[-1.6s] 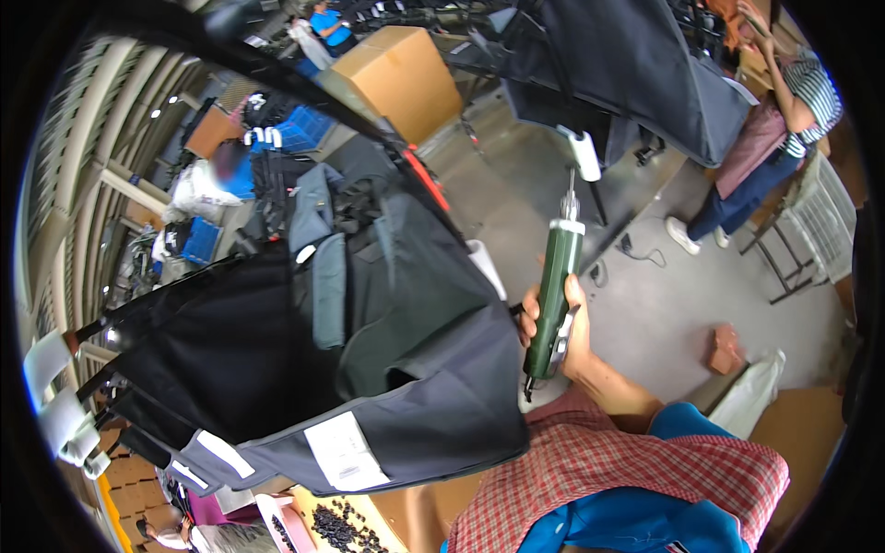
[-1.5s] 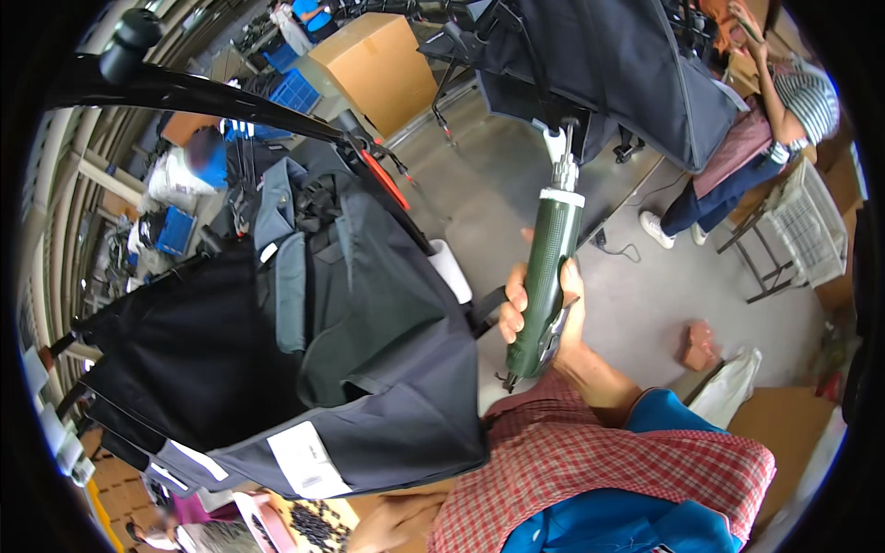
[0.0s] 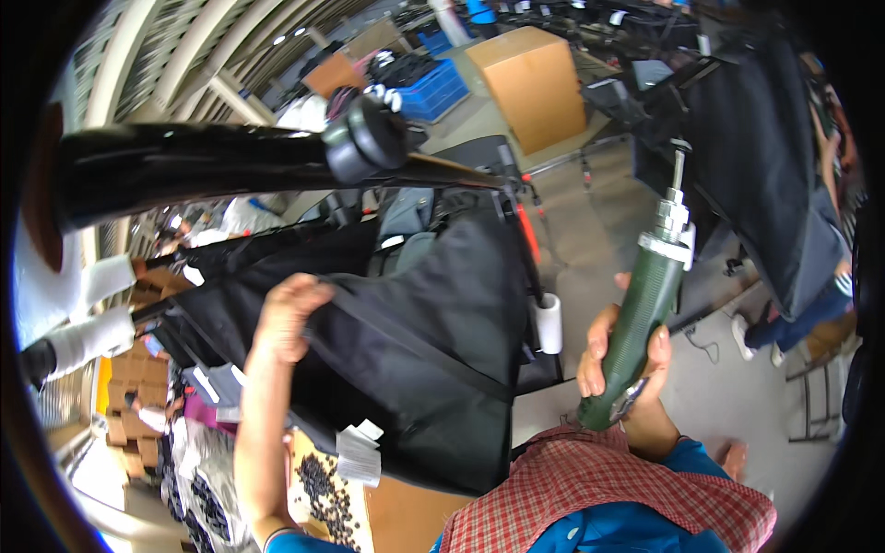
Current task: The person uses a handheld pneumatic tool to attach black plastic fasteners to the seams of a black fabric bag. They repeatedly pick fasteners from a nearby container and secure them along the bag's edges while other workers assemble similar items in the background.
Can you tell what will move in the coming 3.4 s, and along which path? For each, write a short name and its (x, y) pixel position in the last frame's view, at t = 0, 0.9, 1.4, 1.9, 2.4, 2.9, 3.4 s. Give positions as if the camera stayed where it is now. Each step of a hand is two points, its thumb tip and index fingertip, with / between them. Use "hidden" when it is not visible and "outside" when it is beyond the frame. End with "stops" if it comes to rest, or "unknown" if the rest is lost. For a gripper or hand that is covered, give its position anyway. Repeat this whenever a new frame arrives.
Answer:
green powered screwdriver: (636, 318) (609, 177) (548, 198) (519, 200) (576, 292) (552, 339) (523, 388)
black fabric stroller with padded handles: (387, 325) (408, 330) (378, 345) (395, 350) (401, 334) (402, 332) (402, 343)
left hand: (343, 288)/(334, 284) outside/(510, 87) (392, 250)/(415, 122) (429, 184)/(401, 110) (402, 175)/(406, 132) (389, 182)/(401, 113) (384, 184)/(402, 126)
right hand: (668, 325)/(625, 270) (649, 160)/(580, 102) (581, 232)/(507, 125) (540, 249)/(474, 135) (573, 363)/(575, 265) (544, 439)/(555, 288) (552, 482)/(504, 349)

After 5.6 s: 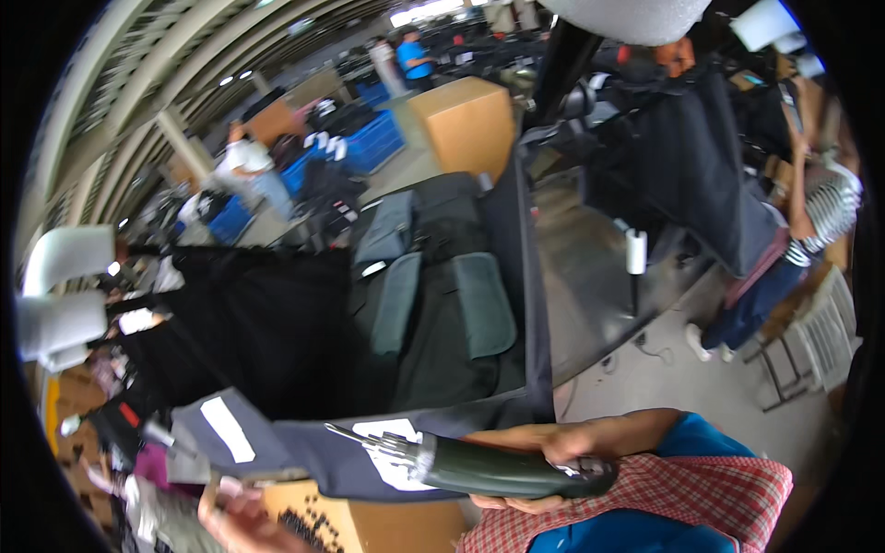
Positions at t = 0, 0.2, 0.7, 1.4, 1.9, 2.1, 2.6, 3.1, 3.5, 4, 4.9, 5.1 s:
green powered screwdriver: (491, 467) (550, 457) (603, 431) (601, 411) (582, 178) (552, 153) (546, 146) (550, 150) (585, 136) (556, 157) (537, 123) (548, 121)
black fabric stroller with padded handles: (408, 346) (408, 346) (408, 346) (408, 346) (410, 350) (401, 347) (414, 353) (419, 357) (420, 358) (413, 362) (395, 333) (415, 324)
small black plastic fastener: hidden (369, 387) (445, 367) (515, 332) hidden hidden hidden hidden hidden hidden hidden hidden
left hand: (250, 489)/(246, 470) (340, 391)/(352, 383) (423, 351)/(425, 357) (504, 312)/(493, 321) (530, 294)/(485, 221) (506, 248)/(464, 189) (491, 200)/(483, 194) (501, 201)/(493, 194) (518, 193)/(500, 177) (483, 195)/(480, 166) (505, 425)/(495, 419) (607, 379)/(623, 352)
right hand: (553, 452)/(448, 459) (636, 468)/(493, 444) (683, 453)/(548, 405) (631, 474)/(582, 369) (567, 222)/(561, 196) (510, 207)/(523, 176) (507, 199)/(518, 177) (508, 197)/(520, 177) (552, 172)/(559, 153) (533, 165)/(528, 147) (527, 174)/(526, 159) (539, 165)/(535, 152)

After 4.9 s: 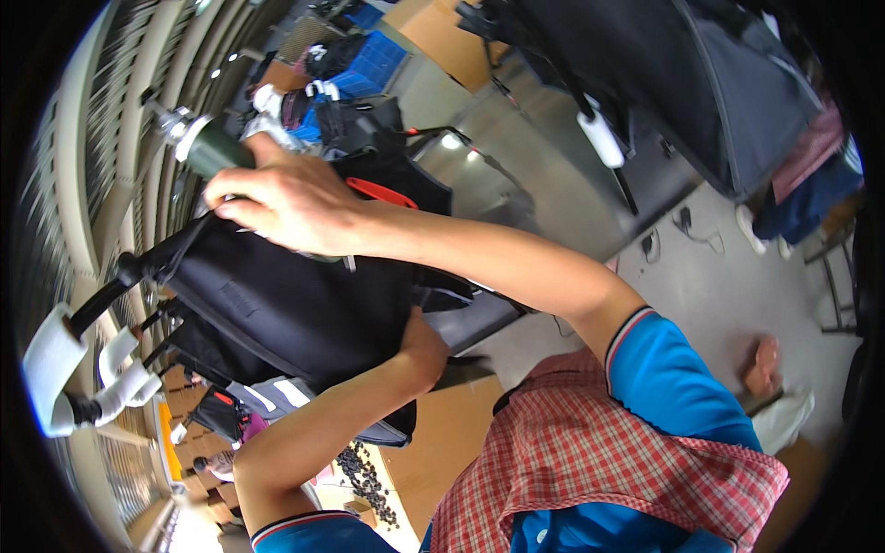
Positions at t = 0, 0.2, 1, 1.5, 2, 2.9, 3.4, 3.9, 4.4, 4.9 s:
green powered screwdriver: (224, 155) (226, 148) (243, 151) (224, 139) (222, 142) (232, 157) (227, 155) (233, 154) (366, 304) (357, 312)
black fabric stroller with padded handles: (318, 297) (296, 302) (285, 322) (295, 312) (301, 314) (306, 312) (311, 312) (313, 311) (334, 314) (328, 312)
left hand: (431, 365)/(427, 357) (484, 340)/(500, 309) (292, 285)/(270, 250) (265, 249)/(256, 255) (237, 216)/(237, 209) (248, 218)/(248, 222) (245, 236)/(248, 223) (234, 229)/(233, 205) (240, 220)/(237, 195) (238, 222)/(234, 197)
right hand: (231, 213)/(224, 203) (235, 200)/(226, 191) (264, 202)/(244, 189) (248, 187)/(230, 178) (246, 189)/(228, 178) (253, 207)/(240, 189) (247, 213)/(227, 188) (249, 213)/(215, 192) (390, 386)/(345, 271) (376, 385)/(339, 265)

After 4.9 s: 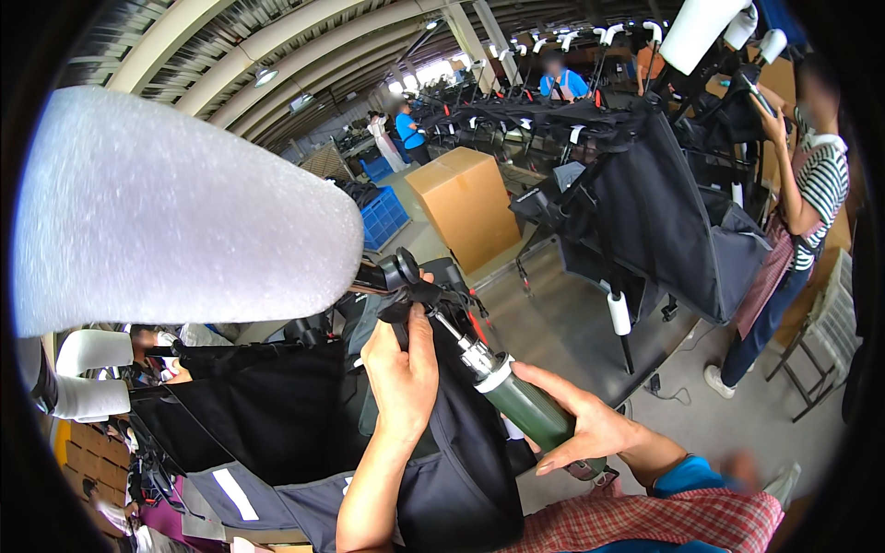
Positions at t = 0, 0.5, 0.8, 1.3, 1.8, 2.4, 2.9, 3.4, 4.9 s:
green powered screwdriver: (526, 408) (499, 420) (488, 416) (395, 402) (354, 392) (562, 446) (667, 420) hidden outside
black fabric stroller with padded handles: (380, 435) (374, 426) (366, 427) (415, 392) (287, 448) (247, 456) (216, 461) stops
black fabric stroller with padded handles: (664, 221) (664, 221) (664, 221) (664, 221) (664, 221) (664, 221) (640, 253) (438, 405) (349, 477)
left hand: (417, 307)/(421, 283) (417, 308)/(426, 287) (417, 309)/(425, 287) (464, 499)/(460, 478) (281, 515)/(281, 514) (505, 349)/(509, 340) (560, 247)/(563, 253) (367, 469)/(372, 465) outside
right hand: (531, 471)/(511, 370) (498, 468)/(492, 367) (487, 457)/(490, 361) (507, 331)/(506, 312) (330, 407)/(340, 379) (552, 437)/(546, 438) (675, 422)/(662, 421) (557, 533)/(561, 521) outside

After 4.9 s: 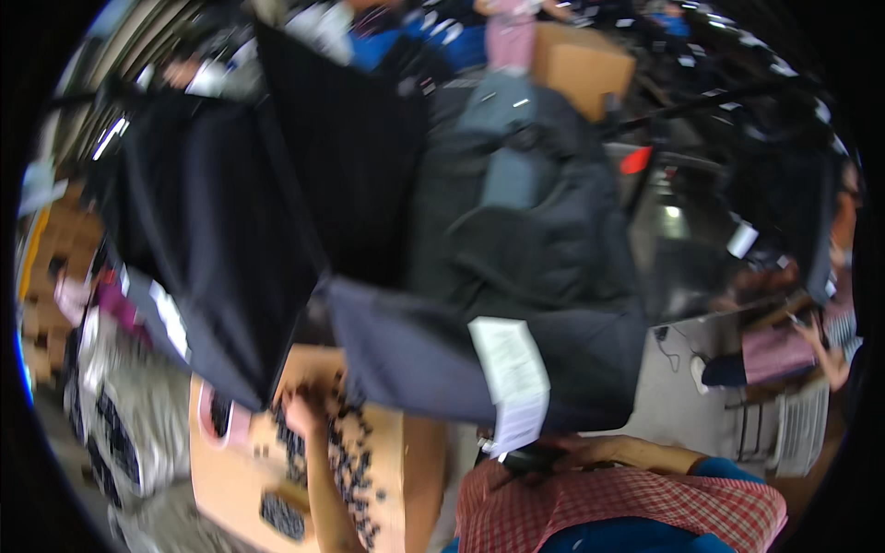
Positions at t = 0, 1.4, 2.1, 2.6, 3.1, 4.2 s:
green powered screwdriver: (528, 458) (530, 472) (512, 488) (534, 478) (561, 486) (688, 424)
black fabric stroller with padded handles: (463, 249) (463, 249) (463, 249) (463, 249) (463, 249) (472, 203)
left hand: (309, 386)/(303, 388) (354, 444)/(357, 435) (293, 418)/(288, 422) (283, 420)/(283, 425) (424, 454)/(408, 439) (595, 443)/(596, 422)
right hand: (549, 471)/(526, 442) (563, 516)/(515, 449) (540, 524)/(482, 466) (555, 515)/(503, 450) (598, 534)/(530, 452) (661, 478)/(703, 400)

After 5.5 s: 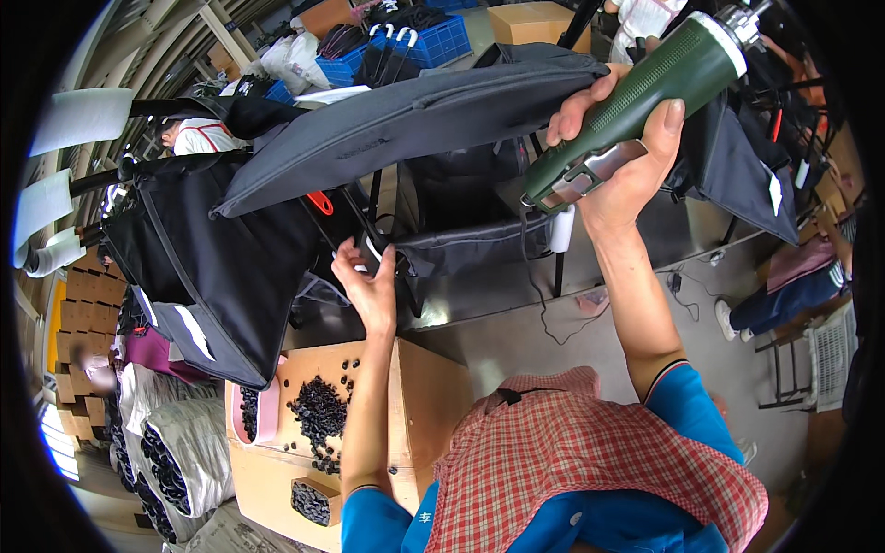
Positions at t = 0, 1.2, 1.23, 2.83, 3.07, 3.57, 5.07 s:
green powered screwdriver: (636, 111) (640, 117) (646, 120) (632, 145) (635, 137) (652, 120) (645, 108)
black fabric stroller with padded handles: (429, 138) (439, 137) (441, 138) (411, 150) (419, 140) (422, 149) (412, 150)
left hand: (393, 251)/(362, 244) (392, 303)/(393, 302) (401, 304)/(401, 301) (373, 552)/(358, 539) (344, 548)/(324, 535) outside (449, 279)/(451, 267)
right hand: (681, 99)/(636, 74) (692, 115)/(633, 82) (693, 119)/(642, 75) (698, 143)/(627, 76) (695, 130)/(623, 83) (666, 123)/(638, 78) (640, 120)/(631, 72)

